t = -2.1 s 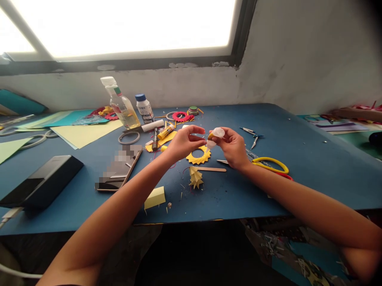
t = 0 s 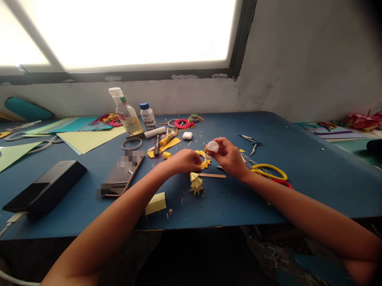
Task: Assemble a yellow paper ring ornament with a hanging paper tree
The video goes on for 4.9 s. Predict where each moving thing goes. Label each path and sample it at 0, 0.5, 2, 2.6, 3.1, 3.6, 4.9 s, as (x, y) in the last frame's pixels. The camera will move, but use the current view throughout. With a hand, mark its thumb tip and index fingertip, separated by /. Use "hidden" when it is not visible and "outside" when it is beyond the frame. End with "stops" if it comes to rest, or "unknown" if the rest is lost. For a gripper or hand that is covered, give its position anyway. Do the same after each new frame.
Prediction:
yellow paper ring: (203, 159) (203, 159) (203, 159) (203, 159) (203, 159) (193, 150) (199, 162)
pale yellow paper tree: (196, 184) (196, 184) (196, 184) (193, 173) (221, 179) (221, 168) hidden
white glue bottle with yellow label: (211, 149) (212, 147) (225, 144) stops
left hand: (200, 169)/(200, 167) (200, 168)/(199, 167) (185, 170)/(187, 172) (201, 160)/(203, 164) (200, 157)/(200, 157) (199, 165)/(191, 164) (204, 169)/(198, 165)
right hand: (207, 153)/(211, 145) (207, 151)/(213, 144) (220, 151)/(219, 142) (234, 141)/(232, 136) (207, 163)/(208, 169) (207, 156)/(207, 162) (208, 162)/(208, 160)

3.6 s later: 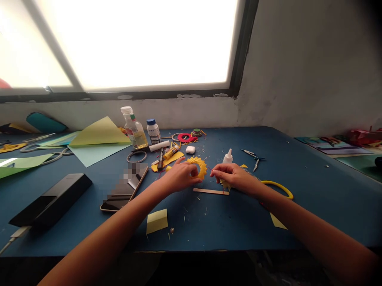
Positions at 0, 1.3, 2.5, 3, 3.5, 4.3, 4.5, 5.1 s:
yellow paper ring: (197, 168) (203, 179) (203, 183) (202, 183) (202, 184) (204, 182) stops
left hand: (203, 181)/(195, 179) (207, 185)/(201, 180) (205, 180)/(206, 180) (204, 180)/(205, 182) (203, 179)/(205, 183) (203, 182)/(201, 187) (203, 181)/(202, 186) (202, 179)/(204, 182)
right hand: (210, 172)/(210, 178) (212, 178)/(211, 176) (209, 181)/(208, 180) stops

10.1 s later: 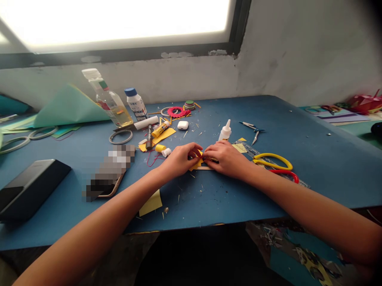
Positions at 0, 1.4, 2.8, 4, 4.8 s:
yellow paper ring: (197, 160) (197, 160) (195, 150) (201, 128) (204, 127)
left hand: (198, 158)/(203, 152) (192, 158)/(198, 160) (200, 163)/(197, 162) (208, 149)/(205, 137) (210, 149)/(204, 137)
right hand: (206, 160)/(203, 160) (205, 160)/(202, 160) (204, 152)/(201, 141) (216, 142)/(225, 124) (217, 141)/(229, 124)

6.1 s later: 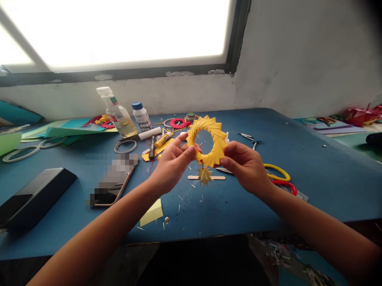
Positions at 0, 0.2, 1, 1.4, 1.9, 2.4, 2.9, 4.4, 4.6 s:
yellow paper ring: (207, 141) (213, 151) (196, 123) (193, 121) (179, 129) (169, 130) (171, 135) (170, 140) (171, 141)
pale yellow paper tree: (205, 175) (197, 186) (198, 162) (197, 152) (185, 155) (188, 173) (183, 179) (183, 181) (184, 182)
white glue bottle with yellow label: (224, 144) (224, 144) (224, 144) (224, 144) (224, 144) (222, 143) (221, 113) (202, 143) (202, 146)
left hand: (199, 145)/(197, 136) (203, 151)/(205, 142) (179, 133)/(183, 128) (182, 140)/(164, 112) (196, 151)/(169, 106) (157, 137)/(178, 112) (156, 140)/(178, 118) (156, 146)/(169, 130) (156, 145)/(170, 130)
right hand: (220, 158)/(220, 155) (211, 153)/(213, 132) (205, 126)/(212, 116) (202, 127)/(209, 116) (212, 122)/(201, 123) (228, 149)/(216, 153) (216, 132)/(213, 102) (187, 158)/(192, 140) (185, 158)/(195, 144)

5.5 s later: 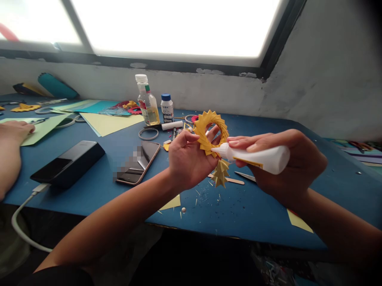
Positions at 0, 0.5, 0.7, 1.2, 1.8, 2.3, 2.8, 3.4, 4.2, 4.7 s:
white glue bottle with yellow label: (255, 156) (259, 127) (259, 124) (267, 133) (264, 155) (267, 153) (266, 170) (269, 166) (271, 166) (270, 170)
left hand: (200, 135)/(212, 127) (200, 134)/(220, 115) (201, 134)/(221, 114) (198, 133)/(214, 113) (195, 133)/(210, 120) (196, 134)/(210, 124) (200, 133)/(218, 117) (198, 136)/(217, 117) (197, 137)/(217, 118) (199, 137)/(220, 117)
right hand: (233, 162)/(253, 149) (249, 128)/(254, 124) (252, 125)/(252, 120) (249, 142)/(270, 127) (233, 162)/(267, 144) (239, 158)/(274, 144) (237, 177)/(258, 163) (232, 174)/(260, 153) (233, 172)/(262, 153) (241, 180)/(265, 155)

